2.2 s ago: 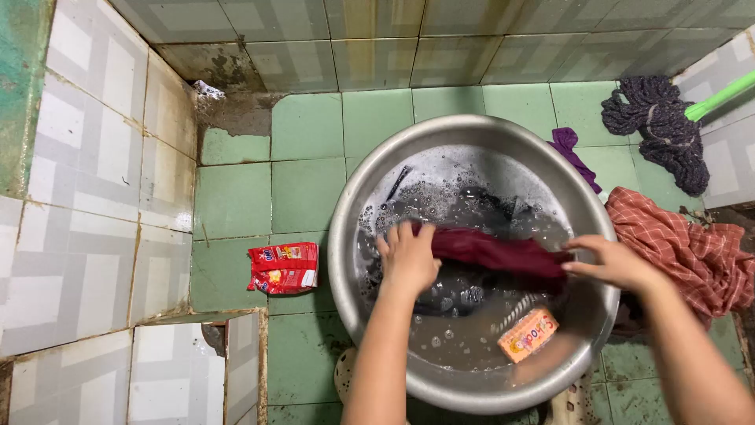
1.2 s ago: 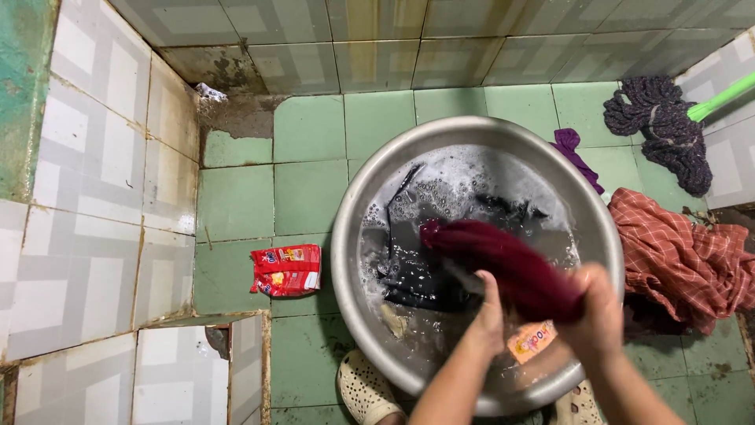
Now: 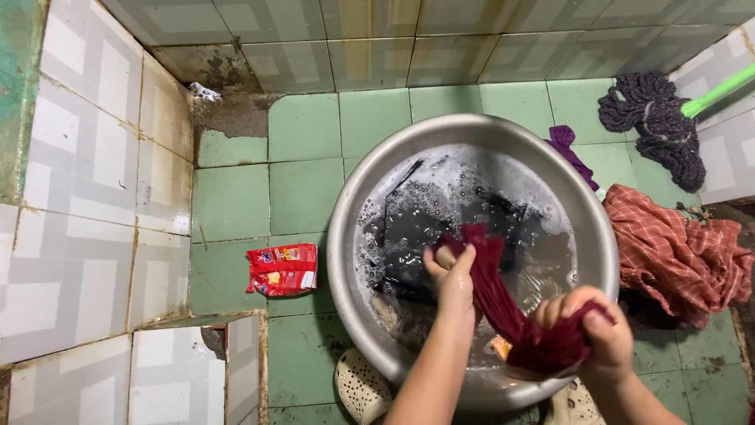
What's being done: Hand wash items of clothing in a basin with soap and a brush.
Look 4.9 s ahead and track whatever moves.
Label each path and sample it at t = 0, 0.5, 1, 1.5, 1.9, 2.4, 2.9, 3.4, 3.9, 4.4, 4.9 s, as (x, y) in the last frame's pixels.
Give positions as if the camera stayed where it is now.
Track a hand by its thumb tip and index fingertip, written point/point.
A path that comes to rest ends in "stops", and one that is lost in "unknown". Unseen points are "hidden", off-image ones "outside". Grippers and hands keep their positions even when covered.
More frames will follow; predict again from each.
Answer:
maroon garment with beige trim: (510, 313) (506, 264) (522, 270) (515, 267) (467, 248) (451, 251) (446, 255) (458, 281) (499, 287) (515, 283) (536, 306)
left hand: (469, 248)/(457, 244) (507, 263)/(525, 271) (488, 253)/(520, 243) (482, 256)/(497, 269) (423, 241)/(420, 261) (434, 272)/(396, 249) (468, 269)/(503, 292) (512, 272)/(530, 270) (464, 239)/(484, 243) (499, 247)/(522, 260) (443, 249)/(474, 243)
right hand: (587, 309)/(568, 309) (524, 303)/(542, 258) (542, 300)/(547, 250) (520, 293)/(516, 291) (635, 230)/(595, 234) (483, 336)/(480, 324) (566, 244)/(551, 261) (487, 310)/(499, 272) (539, 361)/(545, 367) (485, 352)/(533, 265) (588, 301)/(580, 270)

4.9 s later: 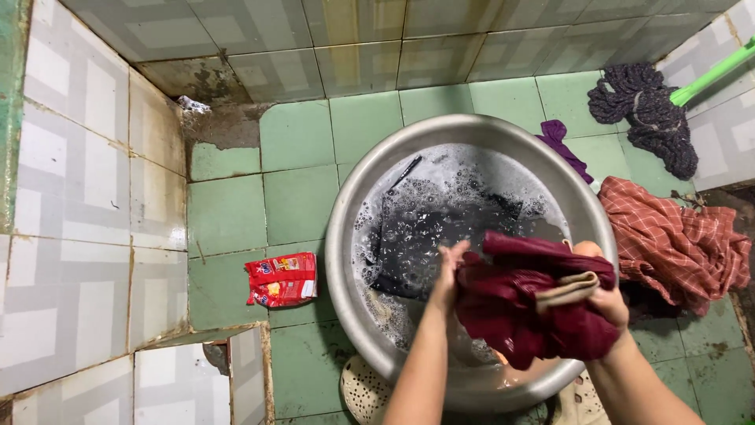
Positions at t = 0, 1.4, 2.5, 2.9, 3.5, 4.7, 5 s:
maroon garment with beige trim: (531, 301) (503, 267) (540, 286) (551, 261) (438, 250) (561, 277) (494, 265)
orange scrub brush: (505, 354) (505, 354) (505, 354) (505, 354) (513, 337) (726, 230) (583, 214)
left hand: (437, 248)/(468, 241) (468, 234)/(473, 237) (512, 312)/(517, 297) (513, 269)/(507, 265) (456, 242)/(467, 236) (484, 289)/(478, 280) (454, 282)/(444, 275)
right hand: (582, 293)/(573, 262) (631, 234)/(628, 247) (711, 286)/(708, 274) (743, 237)/(754, 216) (513, 349)/(504, 318) (716, 221)/(699, 192) (568, 239)/(586, 199)

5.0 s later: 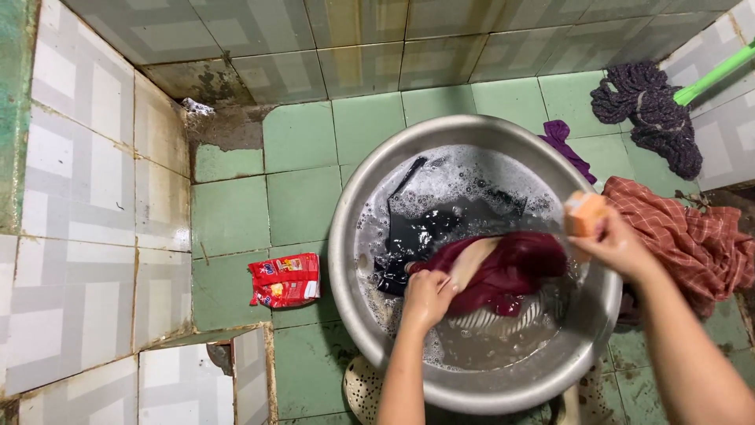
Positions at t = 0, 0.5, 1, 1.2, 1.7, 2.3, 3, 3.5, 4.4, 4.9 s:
maroon garment with beige trim: (495, 269) (486, 279) (492, 287) (517, 274) (517, 280) (462, 273) (542, 296) (515, 238) (432, 249) (461, 239)
orange scrub brush: (585, 220) (525, 258) (538, 255) (444, 267) (444, 278) (517, 236) (606, 255) (693, 172) (586, 295) (500, 285)
left hand: (455, 285)/(445, 279) (431, 279)/(433, 279) (426, 285)/(441, 292) (431, 285)/(443, 290) (426, 277)/(438, 282) (539, 299)/(539, 299) (503, 277)/(503, 239) (442, 226)/(451, 203) (428, 231)/(448, 210) (496, 260)/(486, 230)
right hand: (570, 242)/(587, 203) (521, 270)/(530, 243) (526, 274)/(540, 254) (456, 298)/(458, 273) (467, 287)/(466, 268) (533, 235)/(506, 239) (719, 270)/(597, 195) (687, 217)/(699, 166) (614, 329)/(563, 284) (507, 309)/(493, 273)

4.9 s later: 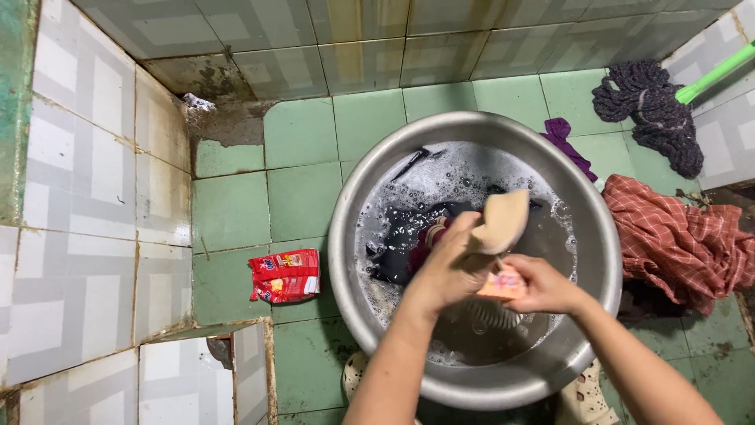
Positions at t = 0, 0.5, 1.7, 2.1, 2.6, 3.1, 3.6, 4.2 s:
maroon garment with beige trim: (462, 236) (485, 240) (514, 250) (481, 250) (454, 263) (469, 248) (485, 248) (474, 265)
orange scrub brush: (501, 283) (535, 284) (675, 219) (592, 219) (481, 254) (483, 259) (471, 268) (520, 267)
left hand: (498, 257)/(487, 228) (531, 280)/(523, 240) (419, 237)/(409, 231) (419, 255)/(412, 253) (399, 261)/(407, 264) (421, 265)/(429, 270) (425, 262)/(435, 270) (407, 250)/(423, 251)
right hand: (507, 308)/(494, 272) (513, 310)/(511, 260) (671, 258)/(670, 210) (602, 246)/(616, 223) (489, 292)/(494, 259) (490, 291)/(496, 260) (484, 297)/(483, 268) (522, 298)/(519, 268)

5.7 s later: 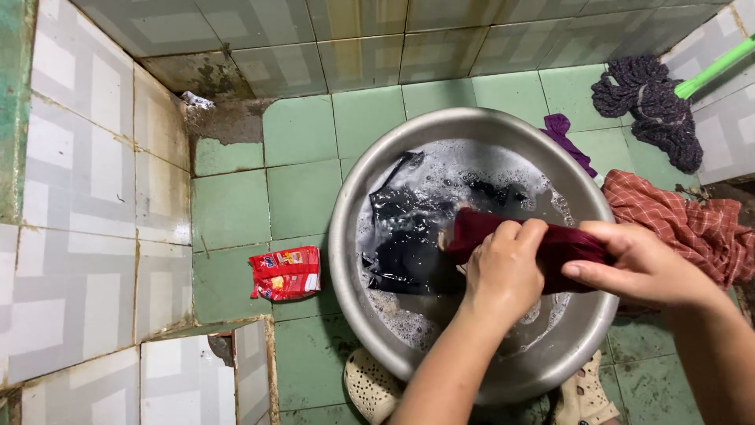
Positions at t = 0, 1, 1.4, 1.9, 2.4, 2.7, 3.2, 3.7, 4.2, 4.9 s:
maroon garment with beige trim: (537, 248) (525, 248) (495, 247) (558, 248) (517, 257) (472, 258) (559, 304) (533, 285) (548, 273) (497, 271)
left hand: (537, 263)/(536, 231) (587, 310)/(554, 264) (552, 274)/(543, 289) (514, 250)/(501, 238) (496, 287)/(487, 269) (539, 260)/(533, 265) outside/(671, 424) (491, 245)/(498, 227) (473, 268)/(461, 248) (563, 298)/(558, 304)
right hand: (574, 268)/(556, 253) (601, 235)/(579, 228) (563, 273)/(554, 243) (636, 207)/(633, 206) (599, 243)/(598, 233) (558, 284)/(555, 283) (544, 297)/(538, 292) (518, 287)/(504, 277) (636, 256)/(609, 253) (541, 308)/(546, 265)

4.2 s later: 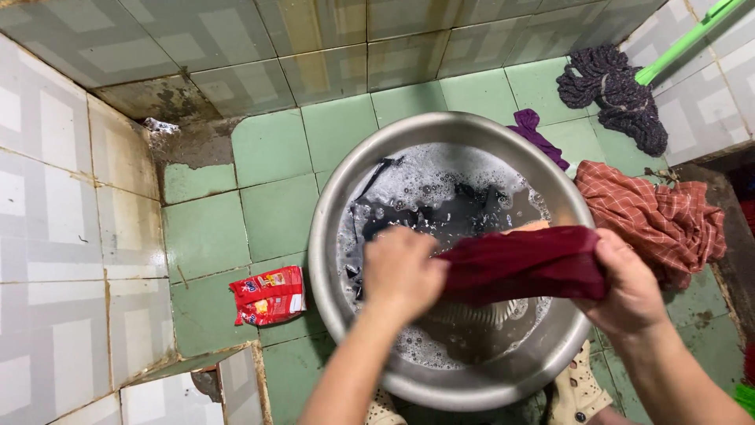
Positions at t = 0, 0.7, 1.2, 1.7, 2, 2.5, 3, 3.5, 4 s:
maroon garment with beige trim: (519, 267) (470, 271) (495, 268) (496, 266) (515, 246) (520, 237) (484, 272) (516, 255) (565, 236)
left hand: (446, 270)/(434, 250) (532, 293)/(528, 299) (436, 242)/(428, 244) (518, 313)/(532, 302) (442, 276)/(447, 244) (456, 275)/(452, 280) (539, 294)/(556, 286) (473, 309)/(478, 249) (433, 291)/(428, 282)
right hand: (599, 242)/(574, 241) (517, 301)/(518, 258) (553, 276)/(554, 262) (554, 297)/(563, 282) (641, 247)/(646, 230) (616, 229)/(615, 211) (538, 295)/(521, 298) (603, 250)/(589, 245) unknown

